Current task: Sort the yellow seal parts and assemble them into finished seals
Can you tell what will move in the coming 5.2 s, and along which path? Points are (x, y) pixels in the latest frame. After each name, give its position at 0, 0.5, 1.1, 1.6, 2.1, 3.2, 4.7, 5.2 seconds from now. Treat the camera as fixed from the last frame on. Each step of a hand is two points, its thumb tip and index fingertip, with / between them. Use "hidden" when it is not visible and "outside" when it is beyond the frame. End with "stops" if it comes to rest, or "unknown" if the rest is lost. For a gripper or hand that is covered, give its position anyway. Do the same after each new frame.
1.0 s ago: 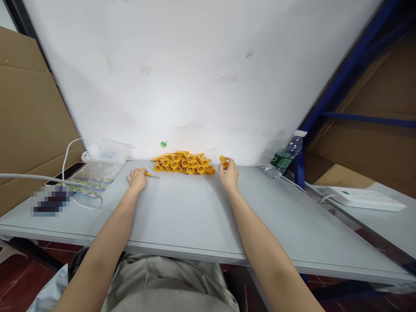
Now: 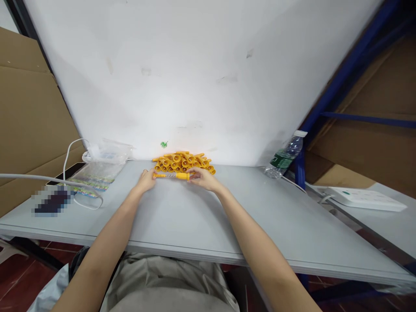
yellow seal pin with metal tip: (162, 176) (164, 175) (167, 173) (168, 173) (168, 171) (167, 171) (168, 171) (170, 164)
yellow cylindrical seal body: (183, 176) (182, 175) (182, 174) (182, 172) (183, 171) (182, 171) (183, 170) (185, 165)
left hand: (153, 178)/(157, 174) (158, 177)/(161, 173) (165, 175)/(167, 172) (166, 175)/(169, 171) (164, 174)/(168, 169) (167, 172)/(167, 170) (168, 173)/(168, 169) (166, 168)/(163, 158)
right hand: (189, 182)/(186, 174) (188, 181)/(184, 172) (185, 168)/(191, 179) (185, 172)/(188, 173) (185, 169)/(186, 172) (185, 170)/(184, 169) (185, 165)/(188, 175) (190, 159)/(191, 164)

